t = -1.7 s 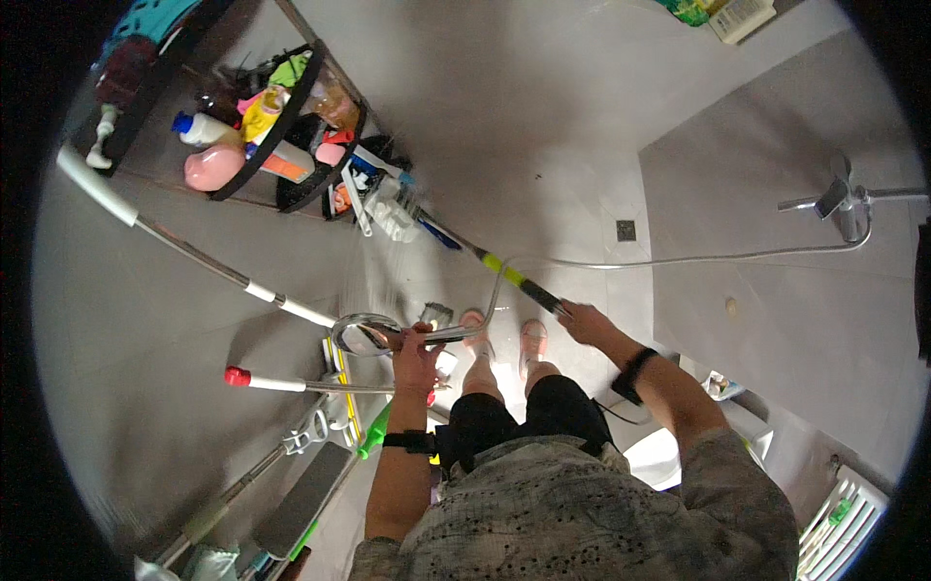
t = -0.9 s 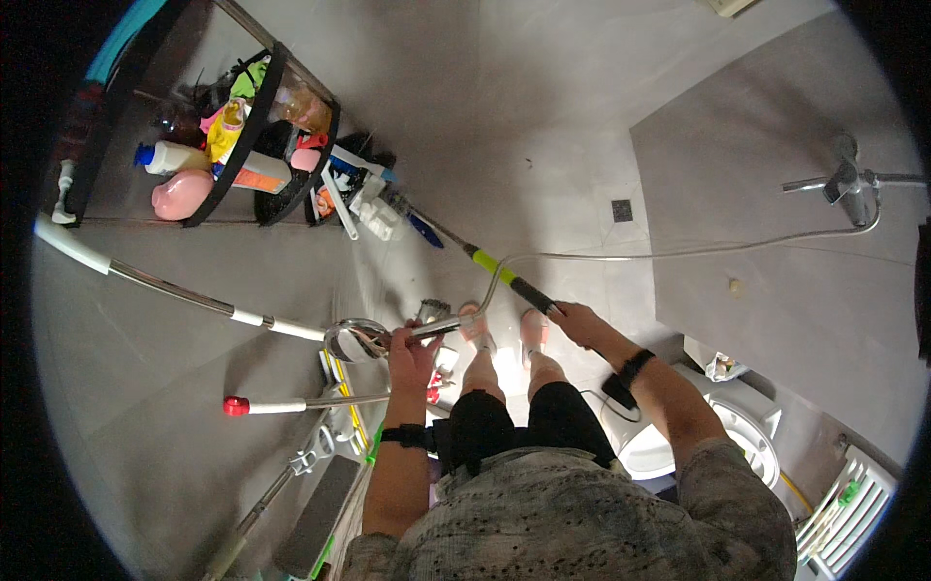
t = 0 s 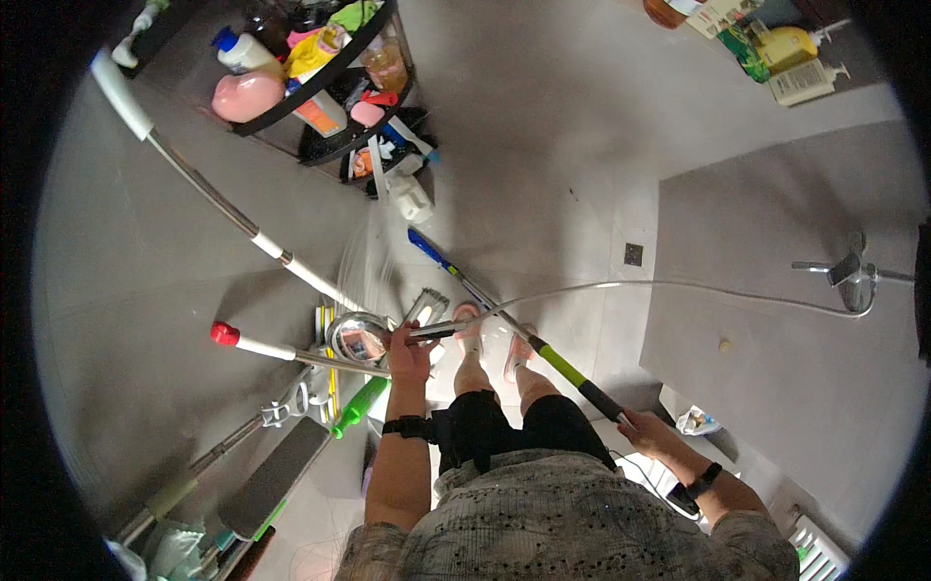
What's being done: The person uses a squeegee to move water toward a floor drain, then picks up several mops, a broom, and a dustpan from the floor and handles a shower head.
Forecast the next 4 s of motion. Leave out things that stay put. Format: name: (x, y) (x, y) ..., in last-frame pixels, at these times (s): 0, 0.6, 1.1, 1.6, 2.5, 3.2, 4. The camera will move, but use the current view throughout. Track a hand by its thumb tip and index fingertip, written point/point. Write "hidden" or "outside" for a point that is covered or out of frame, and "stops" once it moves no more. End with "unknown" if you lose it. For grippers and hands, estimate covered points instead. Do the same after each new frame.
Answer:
blue floor squeegee with lime-green and black handle: (550, 354) (509, 317) (491, 277) (531, 308) (475, 337) (551, 383) (597, 348)
chrome handheld shower head: (371, 337) (366, 338) (370, 333) (381, 357) (400, 402) (425, 393) (441, 370)
left hand: (406, 332)/(405, 328) (404, 329)/(397, 325) (402, 325)/(403, 322) (415, 347)/(413, 342) (437, 390)/(429, 383) (465, 391)/(462, 386) (482, 372)/(477, 368)
right hand: (618, 426)/(619, 411) (576, 379)/(571, 379) (550, 334)/(556, 326) (604, 362)/(606, 347) (543, 367)/(552, 382) (607, 430)/(602, 442) (656, 400)/(651, 407)

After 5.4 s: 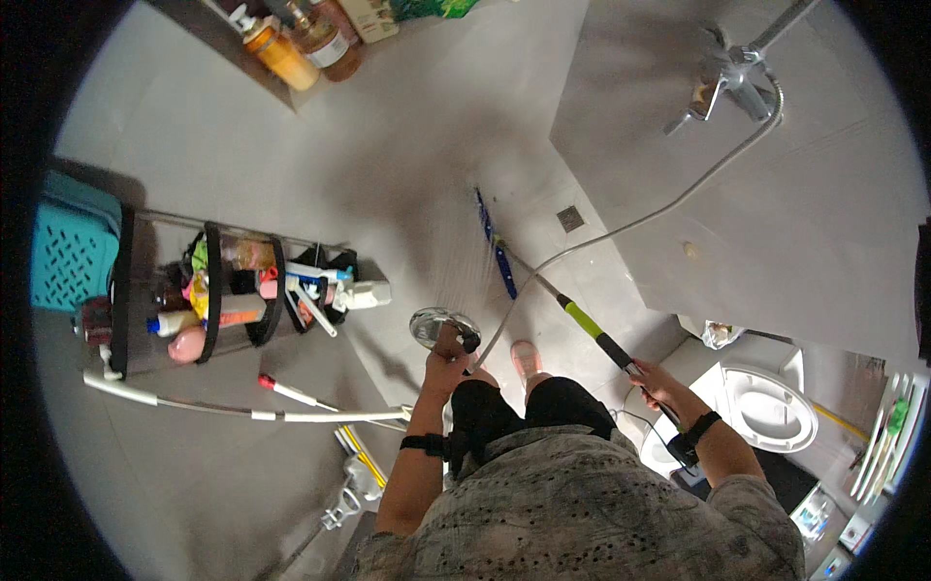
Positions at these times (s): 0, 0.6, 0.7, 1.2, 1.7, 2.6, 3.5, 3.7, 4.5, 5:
blue floor squeegee with lime-green and black handle: (579, 315) (565, 370) (548, 382) (465, 473) (436, 474) (446, 335) (378, 329) (365, 327) (369, 340) (369, 340)
chrome handheld shower head: (447, 334) (459, 250) (457, 241) (464, 251) (475, 326) (491, 312) (415, 371) (411, 372) (429, 357) (500, 323)
white-handled flat mop with grey pad: (276, 415) (276, 415) (276, 415) (276, 415) (276, 415) (276, 415) (276, 415) (276, 415) (317, 394) (320, 383)
left hand: (466, 357)/(462, 350) (445, 265)/(442, 261) (437, 255)/(433, 251) (445, 247)/(458, 249) (459, 311)/(462, 316) (479, 292)/(478, 293) (415, 358)/(407, 358) (411, 361)/(403, 363) (424, 340)/(423, 340) (481, 302)/(481, 305)
right hand: (631, 378)/(630, 362) (573, 459)/(591, 438) (547, 478)/(564, 460) (388, 536)/(420, 533) (360, 476)/(387, 485) (358, 331)/(378, 340) (285, 317)/(281, 318) (276, 313)/(272, 313) (308, 387)/(310, 394) (304, 370)/(307, 370)

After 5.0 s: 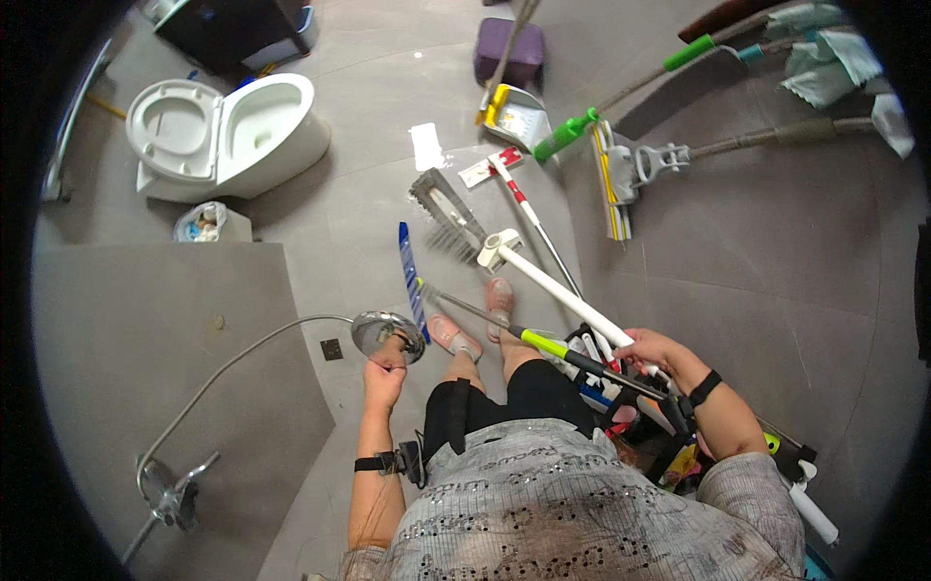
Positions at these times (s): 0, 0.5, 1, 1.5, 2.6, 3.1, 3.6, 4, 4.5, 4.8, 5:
chrome handheld shower head: (387, 340) (331, 370) (342, 369) (363, 374) (359, 369) (366, 373) (369, 357) (376, 354) (369, 356) (372, 356) (390, 344)
white-handled flat mop with grey pad: (608, 328) (558, 318) (572, 332) (554, 346) (588, 343) (572, 333) (631, 392) (601, 383) (607, 380) (595, 353) (607, 348)
left hand: (400, 367)/(400, 365) (355, 389)/(352, 388) (364, 388)/(362, 391) (382, 397)/(378, 398) (374, 391)/(374, 390) (382, 397)/(381, 396) (384, 382)/(384, 380) (389, 380)/(387, 379) (385, 385)/(384, 380) (387, 383)/(386, 382) (403, 374)/(403, 372)
right hand: (615, 355)/(614, 349) (573, 348)/(572, 339) (585, 352)/(591, 355) (552, 356)/(557, 364) (617, 373)/(621, 359) (605, 354)/(603, 344) (661, 419)/(662, 409) (622, 413)/(626, 397) (635, 408)/(634, 393) (627, 378)/(624, 365) (634, 370)/(633, 357)

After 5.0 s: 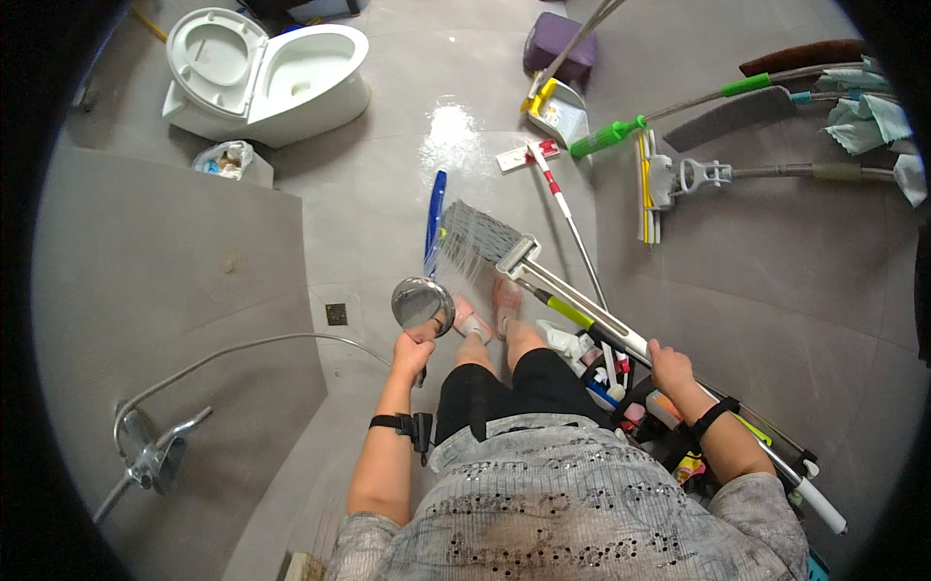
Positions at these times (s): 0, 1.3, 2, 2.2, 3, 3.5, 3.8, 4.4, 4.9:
chrome handheld shower head: (422, 309) (472, 263) (466, 270) (475, 277) (496, 303) (499, 306) (483, 300) (494, 305) (488, 300)
white-handled flat mop with grey pad: (634, 341) (629, 346) (616, 333) (631, 345) (635, 335) (596, 296) (610, 295) (584, 278) (587, 276)
left hand: (431, 342)/(431, 341) (481, 294)/(477, 294) (471, 301)/(470, 298) (477, 307)/(476, 305) (492, 332)/(492, 330) (494, 332)/(495, 332) (486, 325)/(486, 324) stops
right hand: (658, 366)/(658, 353) (645, 375)/(656, 357) (624, 354)/(632, 340) (639, 364)/(650, 352) (600, 314)/(607, 326) (560, 285)/(574, 295) (593, 302)/(596, 308) (556, 273)/(569, 280) (547, 264)/(557, 272)

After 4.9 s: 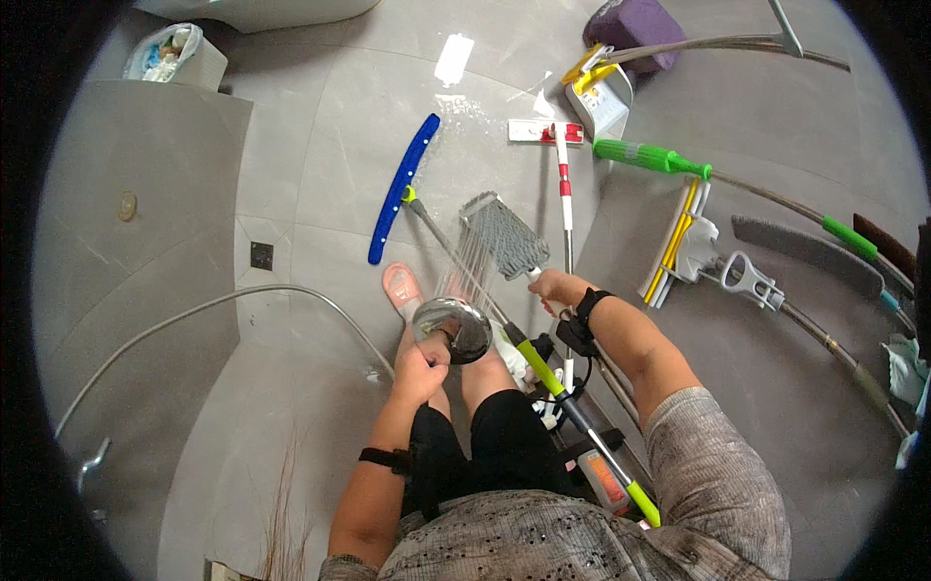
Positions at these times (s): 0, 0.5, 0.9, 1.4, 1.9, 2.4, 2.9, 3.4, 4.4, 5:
chrome handheld shower head: (451, 333) (449, 338) (473, 345) (514, 317) (529, 293) (517, 294) (514, 301) (524, 345) (459, 275) (434, 298)
white-handled flat mop with grey pad: (570, 318) (550, 346) (539, 363) (540, 386) (533, 407) (535, 422) (542, 422) (534, 420) (536, 415) (535, 413)
left hand: (442, 362)/(441, 363) (432, 371)/(432, 370) (456, 385)/(457, 385) (515, 357)/(493, 355) (529, 335)/(505, 327) (518, 334)/(500, 321) (521, 339)/(504, 334) (529, 389)/(511, 383) (470, 323)/(465, 319) (449, 342)/(441, 347)
right hand: (529, 287)/(537, 299) (525, 322)/(531, 336) (519, 336)/(519, 345) (524, 352)/(516, 358) (544, 395)/(525, 383) (549, 455)/(542, 432) (542, 460)/(536, 439) (529, 449)/(524, 450) (535, 446)/(542, 451) (534, 442)/(538, 445)

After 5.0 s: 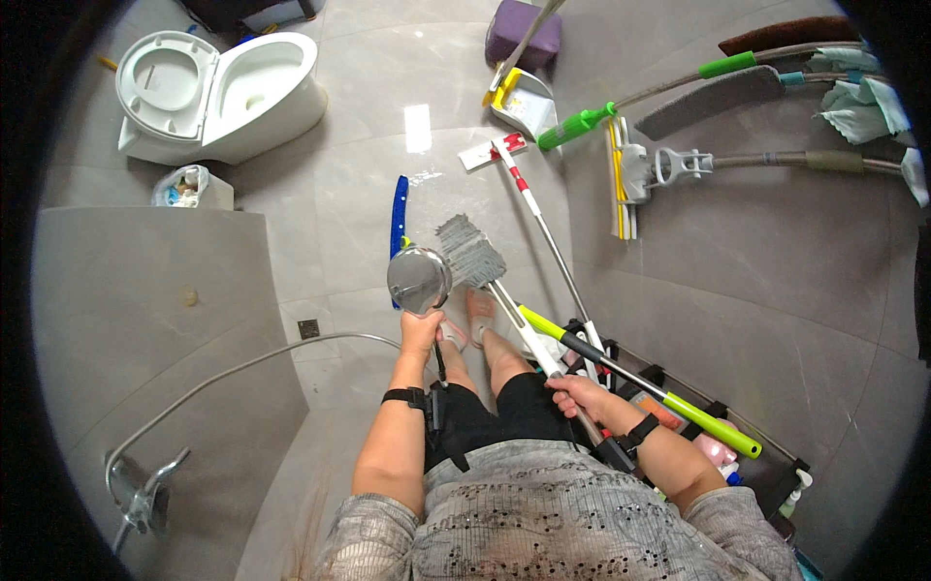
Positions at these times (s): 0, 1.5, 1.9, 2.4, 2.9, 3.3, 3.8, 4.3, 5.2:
blue floor squeegee with lime-green and black handle: (543, 324) (543, 324) (543, 324) (558, 336) (549, 345) (605, 342) (611, 348) (588, 344) (494, 240)
chrome handheld shower head: (419, 282) (447, 291) (487, 288) (530, 307) (513, 308) (505, 305) (466, 304) (451, 326) (336, 359)
white-handled flat mop with grey pad: (543, 357) (663, 355) (659, 382) stops
left hand: (442, 312)/(436, 317) (455, 326)/(450, 336) (491, 331)/(484, 334) (516, 333)/(511, 312) (505, 336)/(503, 295) (498, 334)/(495, 294) (456, 339)/(466, 312) (435, 348)/(444, 340) (349, 385)/(342, 358)
right hand: (550, 383)/(556, 386) (687, 380)/(688, 373) (678, 402)/(687, 392) (624, 394)/(634, 387) (618, 426)/(622, 423) (656, 436)/(659, 435) (652, 445)/(659, 441) (608, 444)/(609, 445) (595, 335)/(594, 314)

